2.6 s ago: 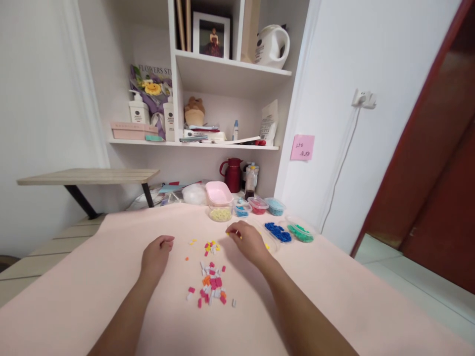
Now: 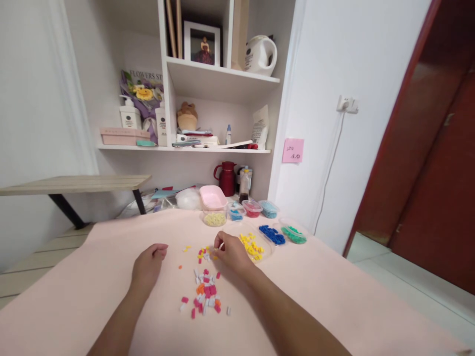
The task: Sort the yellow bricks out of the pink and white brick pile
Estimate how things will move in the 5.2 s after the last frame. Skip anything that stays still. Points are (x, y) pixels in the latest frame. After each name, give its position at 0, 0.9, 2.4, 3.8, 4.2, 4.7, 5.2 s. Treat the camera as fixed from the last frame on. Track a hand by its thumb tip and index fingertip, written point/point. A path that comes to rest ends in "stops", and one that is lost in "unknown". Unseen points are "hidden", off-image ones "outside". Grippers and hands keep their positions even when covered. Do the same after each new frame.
right hand: (218, 252)/(218, 250) (221, 259)/(214, 260) (216, 257)/(208, 257) (224, 241)/(215, 240) (212, 250)/(204, 244) (213, 252)/(206, 249) (214, 251)/(208, 251)

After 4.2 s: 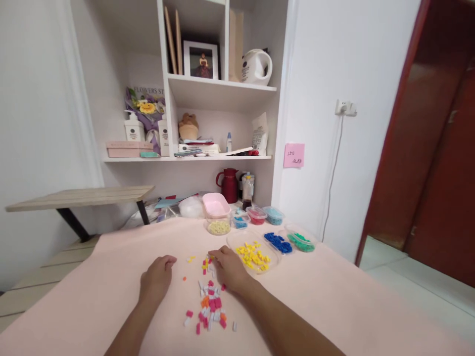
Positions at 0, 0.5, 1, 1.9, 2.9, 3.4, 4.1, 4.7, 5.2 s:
small yellow brick: hidden (212, 257) (214, 260) (237, 232) hidden hidden hidden hidden hidden
small yellow brick: hidden hidden hidden (206, 265) (206, 265) (216, 266) (227, 242) hidden hidden
left hand: (166, 265)/(175, 263) (163, 270)/(176, 263) (165, 267)/(175, 266) (169, 267)/(176, 265) (172, 267)/(175, 267) (169, 271)/(177, 268) (169, 269)/(176, 267) (169, 270)/(177, 267) (176, 264)/(174, 266)
right hand: (216, 261)/(209, 255) (218, 263)/(211, 260) (218, 262)/(213, 262) (242, 237)/(234, 233) (219, 271)/(205, 265) (223, 268)/(213, 267) (231, 246)/(228, 245) (222, 260)/(213, 258) (217, 270)/(207, 272)

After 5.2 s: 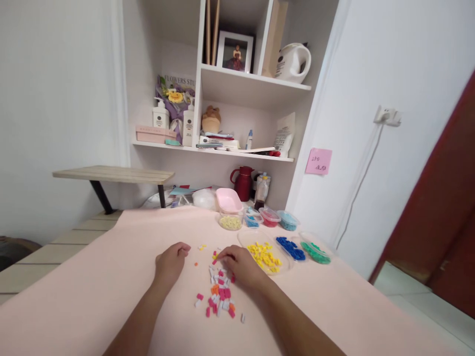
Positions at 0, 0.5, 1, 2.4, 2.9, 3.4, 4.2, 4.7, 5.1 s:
small yellow brick: (215, 258) (224, 257) (225, 259) (218, 257) (225, 258) hidden hidden hidden hidden
small yellow brick: (203, 247) (203, 247) (203, 247) (203, 247) (203, 247) (203, 247) (203, 247) (203, 247) (215, 250)
left hand: (189, 248)/(186, 249) (188, 248)/(187, 251) (182, 252)/(189, 252) (189, 248)/(187, 250) (181, 252)/(188, 251) (182, 251)/(189, 251) (186, 257)/(199, 248) (198, 258)/(199, 247) (181, 257)/(201, 244)
right hand: (227, 260)/(217, 260) (231, 258)/(221, 256) (232, 260)/(225, 261) (224, 260)/(215, 260) (228, 262)/(225, 261) (263, 238)/(255, 229) (215, 254)/(207, 253) (221, 245)/(216, 238) (222, 249)/(214, 243)

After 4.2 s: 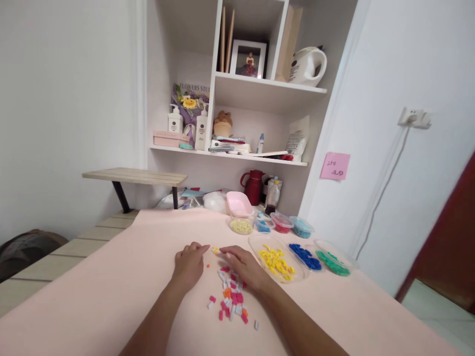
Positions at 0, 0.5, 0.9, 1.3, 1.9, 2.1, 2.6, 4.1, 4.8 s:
small yellow brick: (216, 250) (215, 248) (228, 252) (225, 251) (226, 250) (229, 251) hidden (233, 262) (233, 262)
left hand: (199, 257)/(211, 249) (210, 259)/(211, 248) (194, 257)/(213, 245) (198, 260)/(218, 254) (199, 263)/(219, 250) (199, 263)/(221, 253) (197, 259)/(217, 246) (199, 248)/(206, 245) (199, 249)/(206, 248)
right hand: (228, 255)/(219, 255) (234, 247)/(229, 240) (235, 251)/(226, 245) (232, 256)/(223, 253) (236, 262)/(223, 257) (237, 256)/(228, 255) (238, 270)/(221, 255) (243, 261)/(235, 256) (242, 260)/(234, 259)

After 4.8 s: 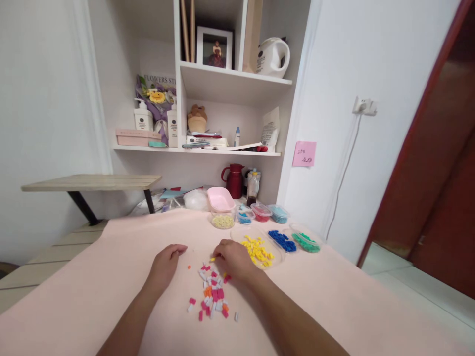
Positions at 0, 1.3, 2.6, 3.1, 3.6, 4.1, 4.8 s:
pile of pink and white bricks: (212, 295) (212, 295) (210, 294) (209, 294) (209, 294) (210, 295) (203, 287)
small yellow brick: (212, 260) (221, 265) hidden hidden hidden hidden hidden
left hand: (176, 254)/(184, 251) (175, 254)/(185, 251) (194, 259)/(202, 257) (178, 259)/(184, 253) (188, 272)/(193, 257) (191, 271)/(195, 262) (185, 270)/(193, 262)
right hand: (221, 257)/(214, 258) (227, 272)/(221, 274) (205, 262)/(203, 249) (213, 249)/(204, 250) (198, 260)/(192, 261) (231, 340)/(224, 272) (219, 280)/(208, 263)

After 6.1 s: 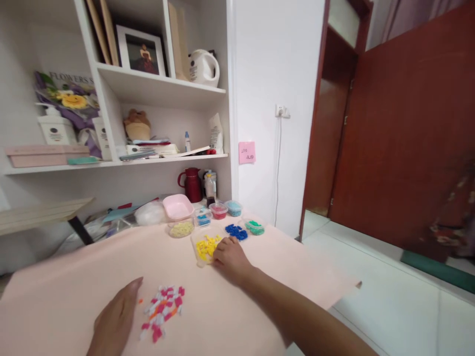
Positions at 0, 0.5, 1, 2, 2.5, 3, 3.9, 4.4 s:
left hand: (134, 284)/(143, 282) (135, 290)/(145, 284) (133, 294)/(145, 285) (208, 265)/(206, 248) (205, 264)/(208, 257) (204, 265)/(207, 258) (204, 266)/(201, 254) (203, 265)/(199, 245)
right hand: (215, 262)/(218, 262) (204, 271)/(191, 265) (206, 270)/(197, 274) (211, 237)/(203, 237) (218, 241)/(209, 247) (207, 244)/(201, 250) (209, 245)/(200, 245) (219, 232)/(209, 229)

